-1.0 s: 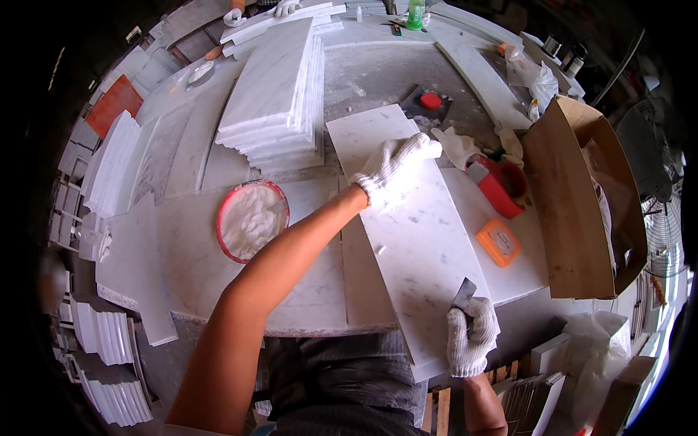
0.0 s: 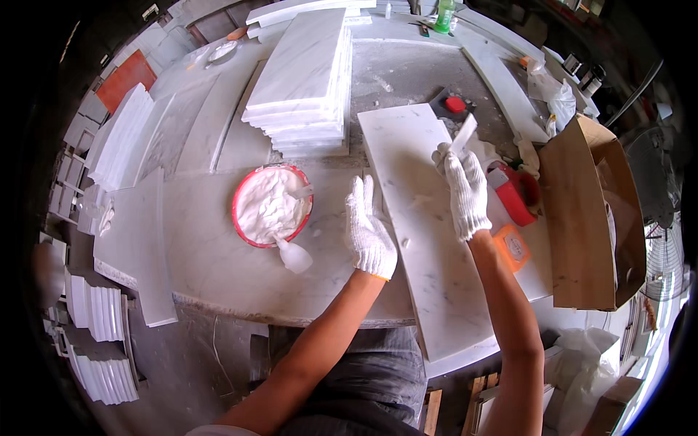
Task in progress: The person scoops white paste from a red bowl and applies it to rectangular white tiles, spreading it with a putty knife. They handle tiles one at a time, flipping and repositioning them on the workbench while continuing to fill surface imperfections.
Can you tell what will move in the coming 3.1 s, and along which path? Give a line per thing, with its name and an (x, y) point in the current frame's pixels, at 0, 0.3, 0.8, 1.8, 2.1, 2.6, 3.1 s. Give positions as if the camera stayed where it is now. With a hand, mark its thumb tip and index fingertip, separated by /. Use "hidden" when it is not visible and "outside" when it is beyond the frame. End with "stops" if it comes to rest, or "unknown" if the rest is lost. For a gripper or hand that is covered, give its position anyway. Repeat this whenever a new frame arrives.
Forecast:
red bowl of white paste: (273, 206) (273, 206) (273, 206) (273, 206) (277, 203) (318, 218) (346, 231)
small translucent squeeze bottle: (293, 255) (293, 255) (293, 255) (267, 257) (220, 196) (266, 202) (304, 244)
metal putty knife: (464, 136) (448, 135) (449, 136) (452, 135) (452, 133) (451, 134) (444, 136)
left hand: (350, 195)/(359, 176) (352, 194)/(366, 181) (216, 228)/(208, 220) (280, 255)/(275, 248) (222, 198)/(227, 185) (273, 205)/(278, 197) (312, 247)/(310, 239)
right hand: (449, 158)/(442, 153) (436, 159)/(428, 155) (438, 158)/(430, 156) (441, 155)/(433, 156) (442, 154)/(433, 155) (441, 156)/(434, 156) (433, 159)/(429, 162)

